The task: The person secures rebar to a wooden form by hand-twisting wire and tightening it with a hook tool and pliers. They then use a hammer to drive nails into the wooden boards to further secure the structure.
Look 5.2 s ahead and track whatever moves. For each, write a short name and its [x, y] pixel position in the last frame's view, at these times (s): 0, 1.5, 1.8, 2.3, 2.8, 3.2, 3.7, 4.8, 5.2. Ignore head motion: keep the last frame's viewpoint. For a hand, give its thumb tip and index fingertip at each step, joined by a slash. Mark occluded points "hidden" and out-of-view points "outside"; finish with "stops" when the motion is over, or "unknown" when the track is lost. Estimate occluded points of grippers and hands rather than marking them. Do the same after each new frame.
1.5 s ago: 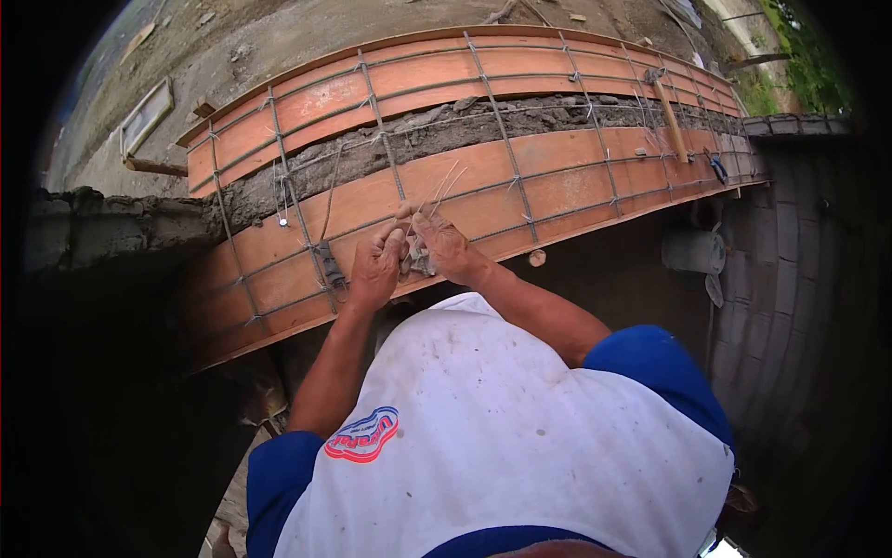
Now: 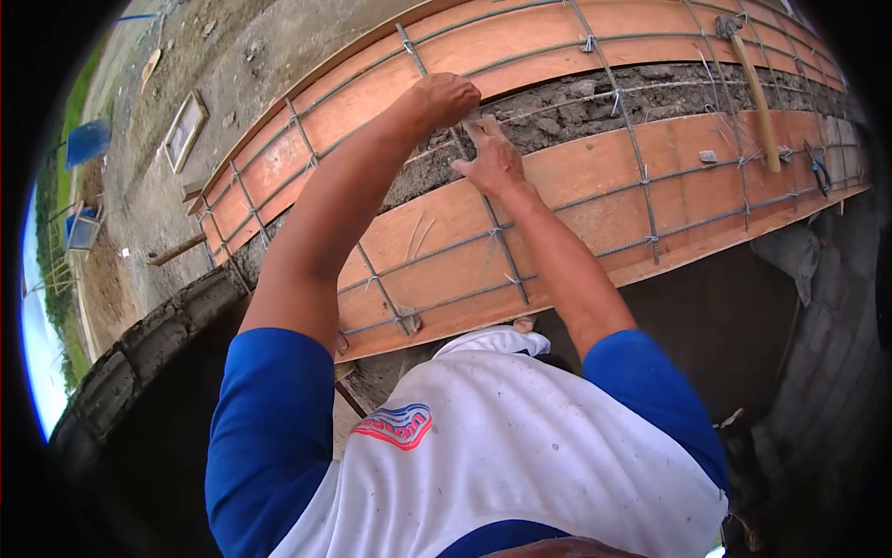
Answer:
wire-tying hook tool with dark handle: hidden [314, 297] [314, 290] [327, 264] [331, 179] [341, 166] [325, 167] [349, 235] [477, 257]
thin silver tie wire: [468, 123] [446, 151] [451, 147] [449, 151] [454, 147] [453, 146] [453, 149] [452, 142] [459, 138]
left hand: [459, 106]/[454, 109] [318, 295]/[294, 289] [316, 301]/[314, 299] [324, 293]/[334, 269] [323, 197]/[337, 174] [324, 180]/[332, 164] [327, 171]/[311, 178] [352, 252]/[334, 247] [472, 285]/[463, 298]
right hand: [457, 162]/[469, 127] [449, 166]/[454, 163] [440, 154]/[434, 153] [439, 166]/[430, 167] [437, 159]/[431, 172] [440, 159]/[432, 174] [442, 162]/[437, 171] [429, 158]/[431, 164] [501, 184]/[507, 191]

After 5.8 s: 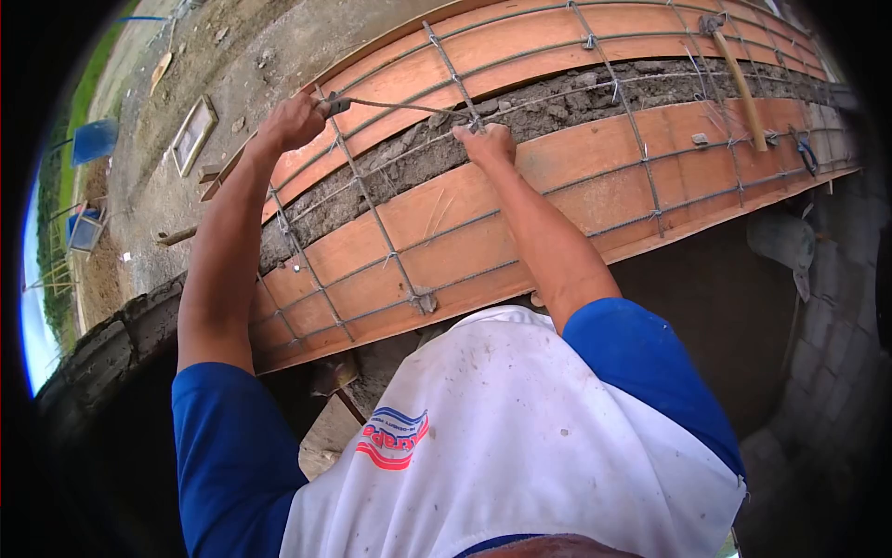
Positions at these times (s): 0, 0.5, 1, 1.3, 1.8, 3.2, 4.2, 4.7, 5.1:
wire-tying hook tool with dark handle: [347, 100] [291, 152] [359, 287] [401, 243] [482, 230] [492, 220] stops
thin silver tie wire: [440, 209] [440, 209] [440, 209] [446, 186] [677, 247] [819, 143] [785, 79] stops
left hand: [324, 106]/[315, 118] [292, 185]/[314, 194] [374, 312]/[377, 320] [418, 276]/[423, 285] [514, 254]/[475, 247] [833, 152]/[831, 156] [795, 81]/[792, 79] stops
right hand: [457, 132]/[481, 134] [450, 220]/[436, 200] [461, 202]/[461, 199] [467, 195]/[466, 192] [699, 274]/[697, 269] [829, 150]/[829, 148] [802, 104]/[796, 86] [801, 99]/[792, 80] [799, 99]/[790, 81]

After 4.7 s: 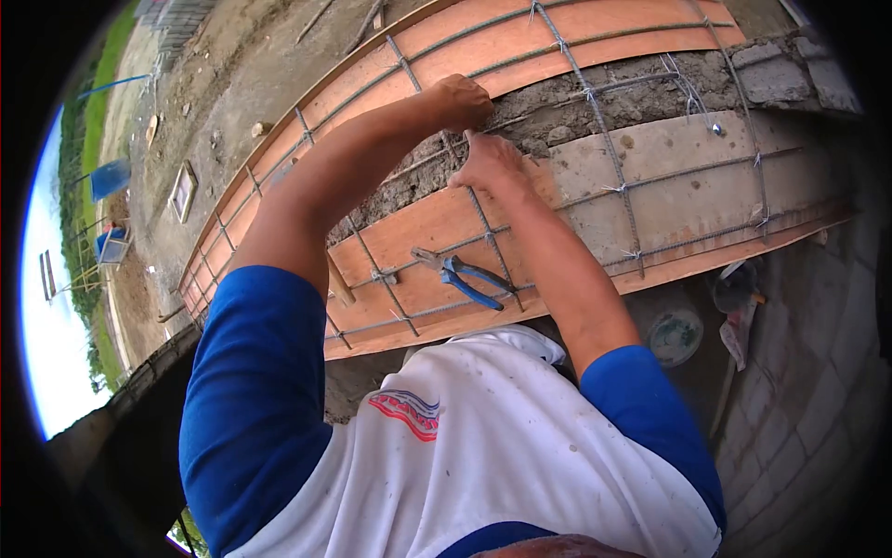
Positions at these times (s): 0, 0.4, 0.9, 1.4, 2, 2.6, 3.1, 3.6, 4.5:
wire-tying hook tool with dark handle: [242, 342] [242, 342] [242, 342] [242, 342] [242, 342] [242, 342] [242, 342] [249, 343] [302, 211]
thin silver tie wire: [470, 131] [463, 142] [449, 138] [449, 151] [445, 146] [449, 142] [443, 144] [433, 148] [455, 149]
left hand: [461, 120]/[465, 117] [454, 127]/[447, 128] [449, 125]/[455, 120] [437, 163]/[438, 157] [307, 308]/[306, 309] [314, 276]/[305, 270] [246, 344]/[247, 346] [255, 351]/[254, 353] [271, 224]/[281, 210]
right hand: [459, 179]/[470, 131] [453, 182]/[465, 138] [438, 159]/[459, 134] [449, 150]/[455, 140] [442, 146]/[459, 128] [449, 144]/[469, 129] [447, 145]/[472, 128] [446, 147]/[469, 132] [457, 161]/[464, 131]

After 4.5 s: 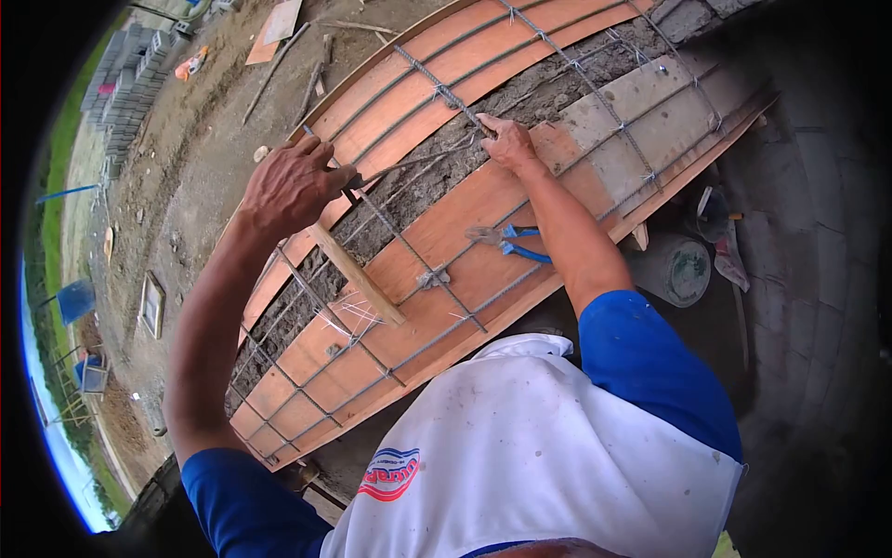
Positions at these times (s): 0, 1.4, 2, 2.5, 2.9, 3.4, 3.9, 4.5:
wire-tying hook tool with dark handle: [362, 181] [383, 214] [383, 212] [408, 227] [408, 151] [432, 220] [368, 162] [361, 200]
thin silver tie wire: [481, 130] [483, 133] [463, 124] [470, 125] stops
left hand: [338, 184]/[350, 168] [373, 226]/[365, 223] [373, 225]/[367, 224] [412, 251]/[387, 248] [388, 153]/[378, 131] [422, 242]/[396, 246] [356, 173]/[344, 200] [354, 190]/[349, 215]
right hand: [484, 141]/[482, 116] [500, 123]/[477, 142] [471, 120]/[459, 126] [471, 123]/[465, 126] [468, 118]/[466, 128] [459, 124]/[465, 130] [452, 128]/[464, 133] [442, 153]/[446, 152]

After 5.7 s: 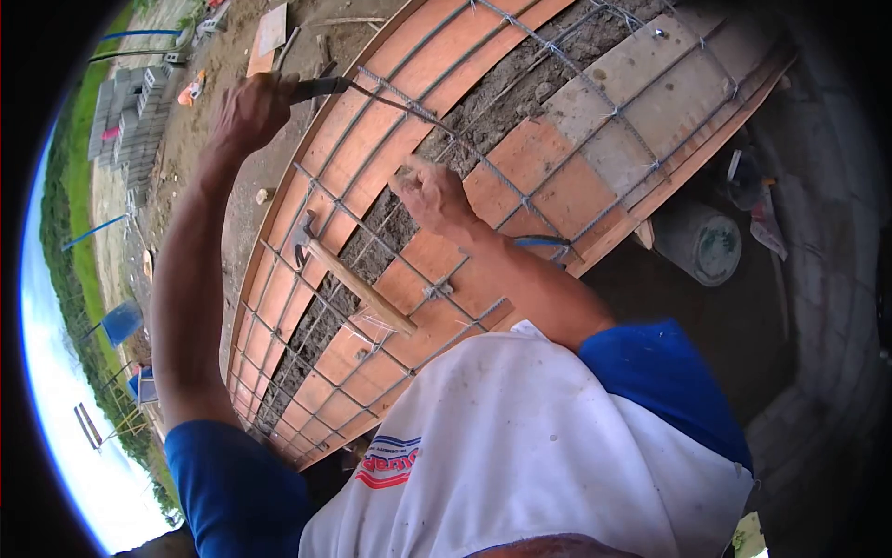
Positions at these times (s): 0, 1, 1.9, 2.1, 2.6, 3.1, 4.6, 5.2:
wire-tying hook tool with dark handle: [346, 84] [413, 281] [313, 164] [350, 232] [287, 262] [329, 399] [326, 393] [326, 393]
thin silver tie wire: hidden hidden hidden hidden hidden [352, 333] [345, 245] [360, 228]
left hand: [290, 82]/[276, 94] [389, 320]/[408, 322] [282, 171]/[282, 202] [333, 245]/[346, 267] [308, 281]/[330, 284] [349, 397]/[363, 403] [339, 267]/[343, 267] [344, 237]/[349, 235]
right hand: [395, 176]/[406, 170] [411, 284]/[412, 277] [303, 166]/[301, 150] [342, 236]/[337, 222] [455, 155]/[480, 140] [359, 330]/[359, 326] [384, 236]/[363, 218] [371, 237]/[356, 221]

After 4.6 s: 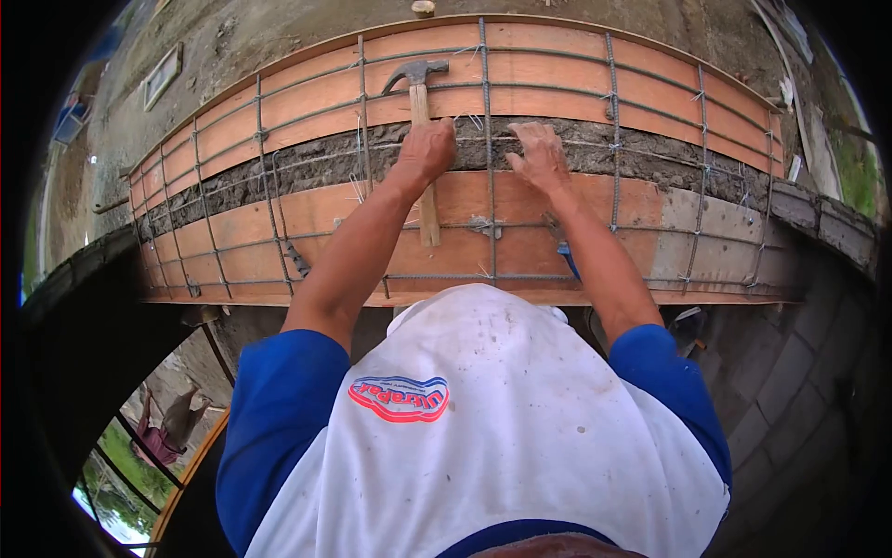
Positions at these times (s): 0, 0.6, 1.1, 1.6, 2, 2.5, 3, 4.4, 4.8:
wire-tying hook tool with dark handle: [284, 240] [284, 240] [284, 240] [272, 241] [383, 166] [426, 95] [389, 198] [378, 111] [369, 188]
thin silver tie wire: [471, 123] [490, 120] [487, 136] [483, 146] [489, 143] [495, 143] [495, 140] [490, 138] [487, 140]
left hand: [445, 133]/[444, 136] [466, 115]/[465, 116] [420, 165]/[406, 154] [284, 260]/[280, 264] [358, 181]/[355, 171] [394, 117]/[374, 116] [388, 220]/[374, 230] [341, 117]/[319, 134] [354, 206]/[354, 230]
right hand: [512, 152]/[512, 123] [496, 140]/[492, 115] [496, 126]/[510, 128] [489, 146]/[485, 156] [488, 150]/[487, 157] [487, 149]/[485, 156] [482, 145]/[460, 158] [468, 148]/[474, 162] [475, 152]/[498, 149]

